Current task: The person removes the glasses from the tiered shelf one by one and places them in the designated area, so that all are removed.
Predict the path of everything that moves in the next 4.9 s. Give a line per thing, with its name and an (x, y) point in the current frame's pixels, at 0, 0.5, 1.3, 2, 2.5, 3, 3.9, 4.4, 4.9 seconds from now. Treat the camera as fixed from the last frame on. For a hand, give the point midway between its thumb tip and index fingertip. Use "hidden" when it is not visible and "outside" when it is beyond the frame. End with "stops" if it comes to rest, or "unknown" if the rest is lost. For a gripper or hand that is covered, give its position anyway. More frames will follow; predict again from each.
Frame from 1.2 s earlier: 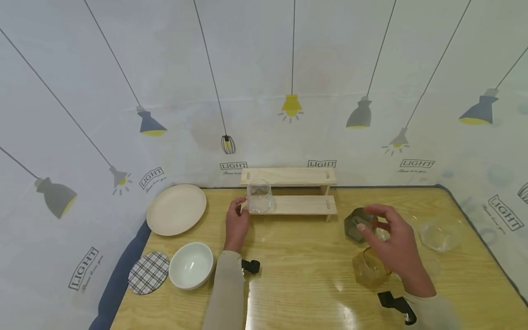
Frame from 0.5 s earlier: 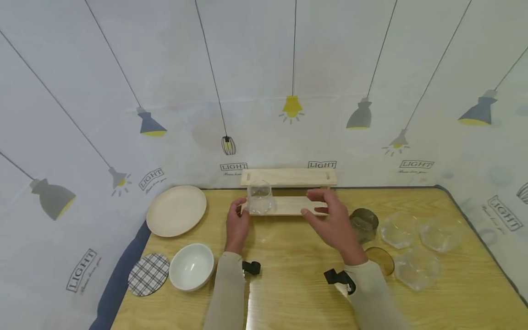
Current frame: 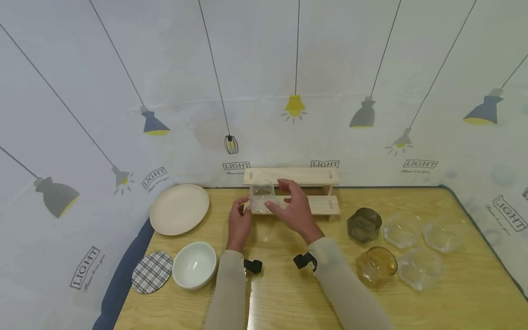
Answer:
clear faceted glass: (262, 197) (262, 197) (275, 205) (311, 211) (347, 220) (400, 230) (471, 256) (480, 260) hidden
right hand: (272, 190) (264, 190) (274, 200) (310, 206) (345, 216) (398, 224) (465, 242) (479, 248) unknown

